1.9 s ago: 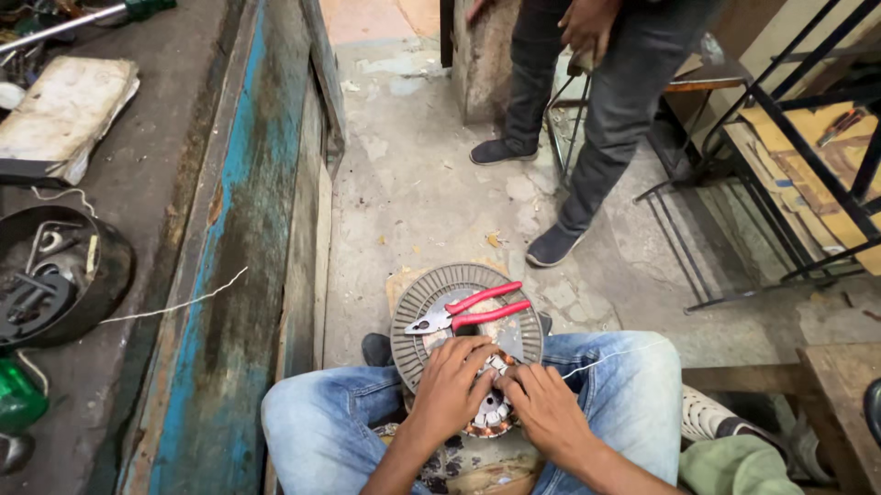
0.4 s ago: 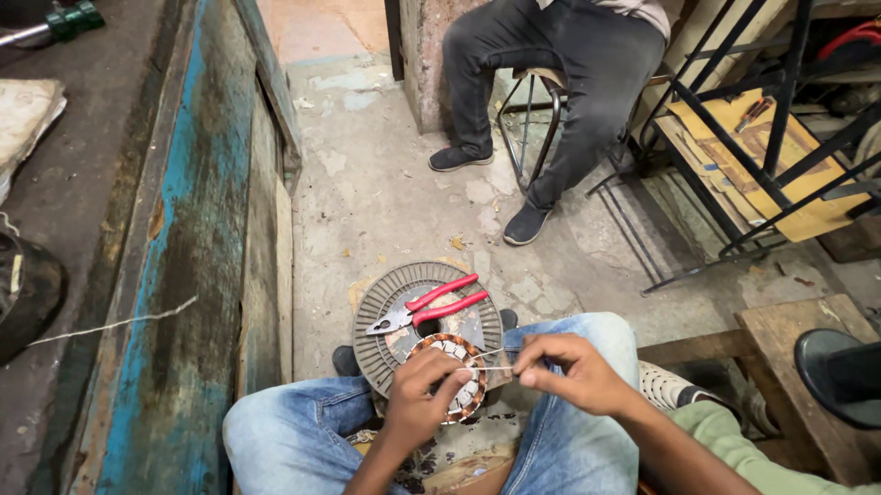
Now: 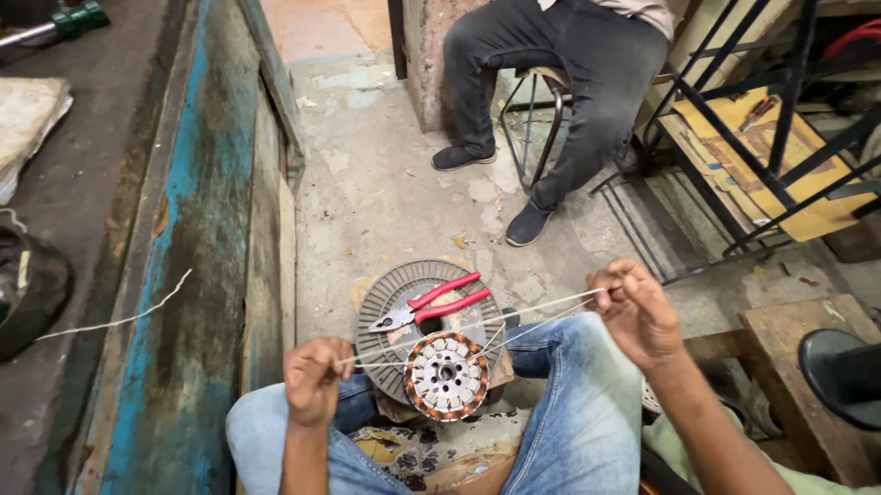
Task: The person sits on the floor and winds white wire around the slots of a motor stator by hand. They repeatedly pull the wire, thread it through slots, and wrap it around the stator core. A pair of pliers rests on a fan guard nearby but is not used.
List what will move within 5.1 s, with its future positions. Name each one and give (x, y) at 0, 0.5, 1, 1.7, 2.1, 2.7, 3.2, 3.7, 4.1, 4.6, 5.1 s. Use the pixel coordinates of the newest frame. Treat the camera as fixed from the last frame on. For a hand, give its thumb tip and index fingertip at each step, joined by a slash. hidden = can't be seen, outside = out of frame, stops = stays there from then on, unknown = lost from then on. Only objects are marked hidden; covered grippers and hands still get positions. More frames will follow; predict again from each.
white wire: (502, 318) (474, 300) (486, 401) (522, 349) (549, 365) (567, 311) (493, 358) (577, 358) (577, 354) (561, 357) (482, 353)
left hand: (330, 356)/(343, 369) (206, 355)/(207, 346) (474, 400)/(478, 391) (265, 379)/(278, 372) (370, 374)/(377, 365) (420, 363)/(430, 354) (450, 372)/(448, 364) (457, 374)/(453, 365) (461, 378)/(456, 367) (477, 378)/(469, 352) (436, 379)/(434, 397)
right hand: (628, 287)/(610, 276) (651, 249)/(636, 247) (497, 423)/(490, 418) (763, 297)/(760, 302) (668, 276)/(675, 261) (646, 279)/(637, 281) (506, 369)/(501, 352) (487, 371)/(482, 359) (491, 369)/(479, 353) (477, 364)/(468, 354) (525, 318)/(515, 318)

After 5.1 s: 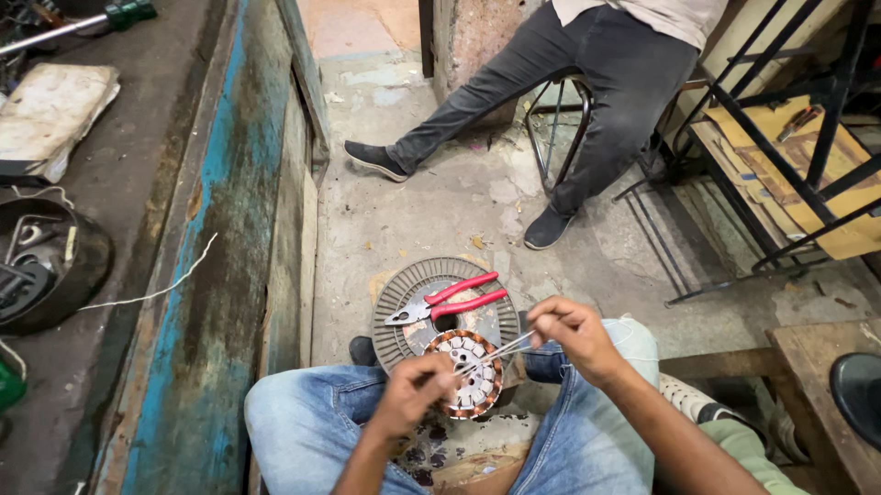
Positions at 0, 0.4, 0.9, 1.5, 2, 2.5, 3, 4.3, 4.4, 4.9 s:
white wire: (496, 353) (531, 295) (540, 350) (512, 243) (489, 360) (594, 355) (596, 356) (585, 347) (587, 348) (576, 350)
left hand: (448, 375)/(446, 393) (252, 346)/(272, 363) (228, 341)/(233, 337) (313, 128)/(290, 95) (401, 302)/(394, 298) (457, 344)/(453, 334) (463, 355)/(464, 341) (461, 342)/(459, 328) (460, 340)/(456, 327) (478, 365)/(474, 349)
right hand: (542, 321)/(531, 320) (755, 232)/(747, 232) (847, 284)/(856, 282) (739, 295)/(740, 294) (499, 359)/(497, 344) (502, 374)/(495, 363) (504, 383)/(494, 370) (495, 360)/(494, 355) (493, 370)/(491, 355) (491, 356)/(489, 353)

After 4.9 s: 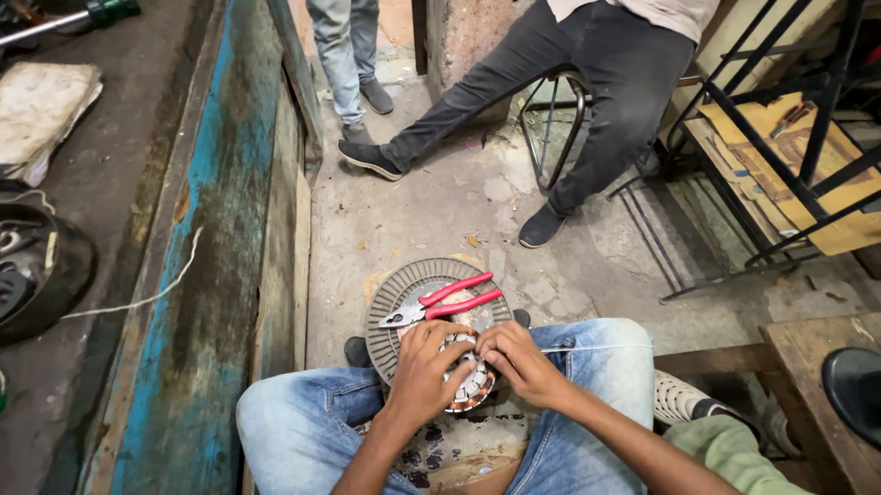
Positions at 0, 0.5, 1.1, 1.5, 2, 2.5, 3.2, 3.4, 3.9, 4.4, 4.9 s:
white wire: (571, 349) (491, 348) (465, 358) (405, 360) (566, 352) (619, 293) (534, 346) (537, 345) (598, 332) (575, 340) (575, 338)
left hand: (474, 365)/(469, 349) (473, 381)/(466, 380) (431, 353)/(451, 343) (357, 329)/(405, 307) (373, 301)/(392, 277) (432, 375)/(442, 354) (506, 417)/(508, 411) (486, 406)/(488, 407) (310, 337)/(327, 338) (452, 360)/(447, 349) (463, 365)/(456, 356)
right hand: (486, 355)/(485, 353) (512, 338)/(502, 333) (471, 375)/(470, 348) (496, 429)/(492, 407) (805, 467)/outside outside/(879, 234) (541, 381)/(540, 302) (538, 401)/(532, 406) (777, 268)/(785, 269) (495, 376)/(477, 359) (501, 377)/(485, 362)

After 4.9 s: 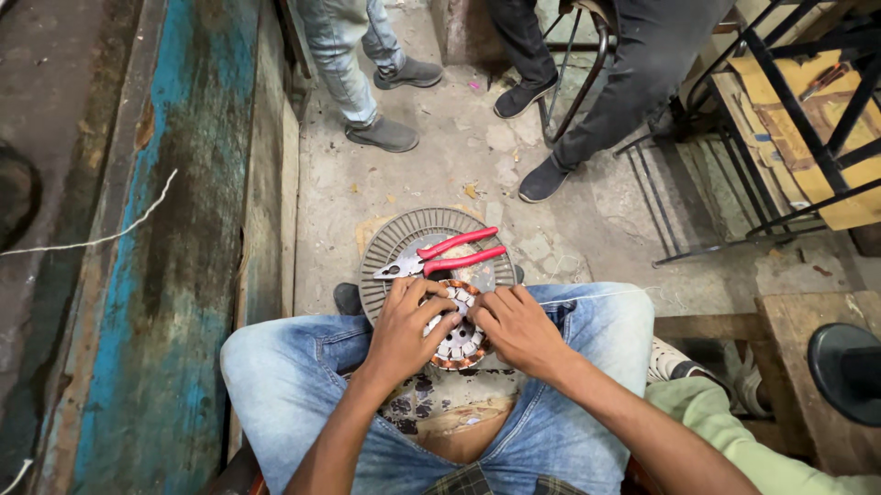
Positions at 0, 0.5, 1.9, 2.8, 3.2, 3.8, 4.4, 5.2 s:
white wire: (571, 297) (566, 306) (498, 282) (498, 304) (546, 288) (500, 333) (517, 279) (592, 304)
left hand: (456, 318)/(450, 308) (453, 317)/(447, 308) (350, 294)/(357, 297) (417, 314)/(424, 313) (331, 302)/(333, 321) (443, 329)/(439, 341) (447, 315)/(436, 314) (452, 318)/(445, 314)
right hand: (493, 331)/(478, 315) (487, 323)/(477, 309) (628, 283)/(616, 281) (549, 286)/(540, 296) (776, 243)/(774, 257) (517, 318)/(510, 322) (557, 246)/(557, 235) (487, 326)/(473, 308)

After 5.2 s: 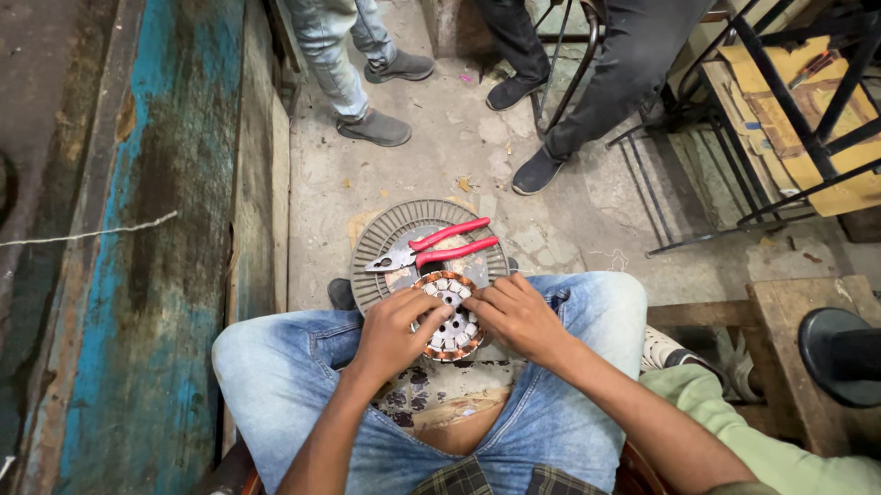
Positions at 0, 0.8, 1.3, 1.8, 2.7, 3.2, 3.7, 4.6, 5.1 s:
white wire: (585, 294) (476, 294) (458, 309) (487, 274) (509, 302) (565, 250) (583, 292) (586, 295) (574, 294)
left hand: (446, 311)/(439, 306) (455, 308)/(448, 298) (456, 323)/(446, 320) (354, 279)/(360, 292) (443, 300)/(444, 297) (399, 293)/(403, 295) (442, 303)/(439, 291) (449, 311)/(445, 300) (464, 312)/(461, 294)
right hand: (481, 319)/(467, 300) (480, 295)/(469, 278) (467, 326)/(464, 311) (613, 264)/(590, 231) (522, 284)/(520, 225) (735, 200)/(732, 206) (484, 297)/(480, 291) (473, 319)/(470, 305) (471, 300)/(475, 294)

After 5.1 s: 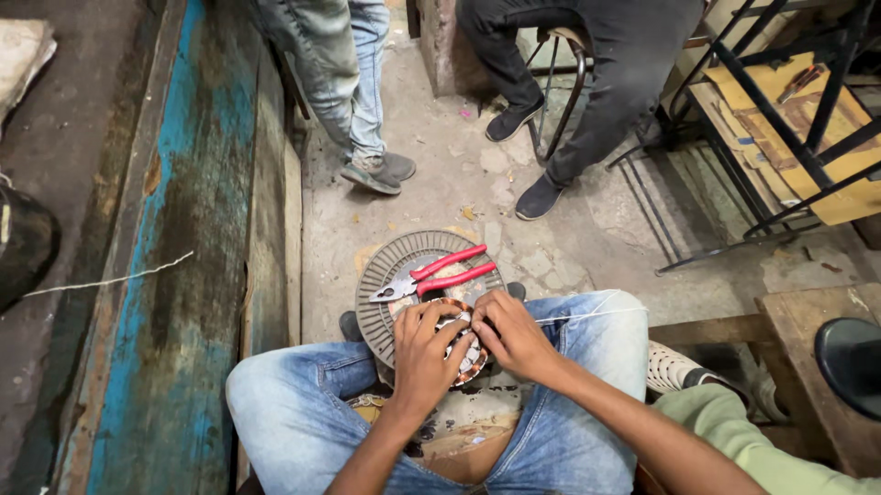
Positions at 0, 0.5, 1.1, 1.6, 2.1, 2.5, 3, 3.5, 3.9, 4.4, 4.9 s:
white wire: (578, 316) (571, 316) (581, 312) (588, 313) (586, 314) (570, 315) (497, 277) (531, 307) (542, 322) (529, 253) (551, 329)
left hand: (471, 339)/(466, 321) (472, 341)/(465, 338) (478, 340)/(470, 326) (465, 330)/(461, 325) (460, 338)/(467, 331) (481, 359)/(477, 339) (291, 323)/(309, 334) (203, 321)/(212, 319) (368, 295)/(383, 293) (398, 314)/(408, 319) (442, 324)/(442, 313)
right hand: (476, 327)/(480, 321) (481, 339)/(474, 323) (487, 326)/(492, 326) (486, 324)/(483, 314) (490, 374)/(485, 347) (490, 346)/(487, 339) (628, 243)/(618, 242) (857, 243)/(824, 251) (713, 220)/(714, 208) (653, 196)/(637, 206) (605, 237)/(612, 227)

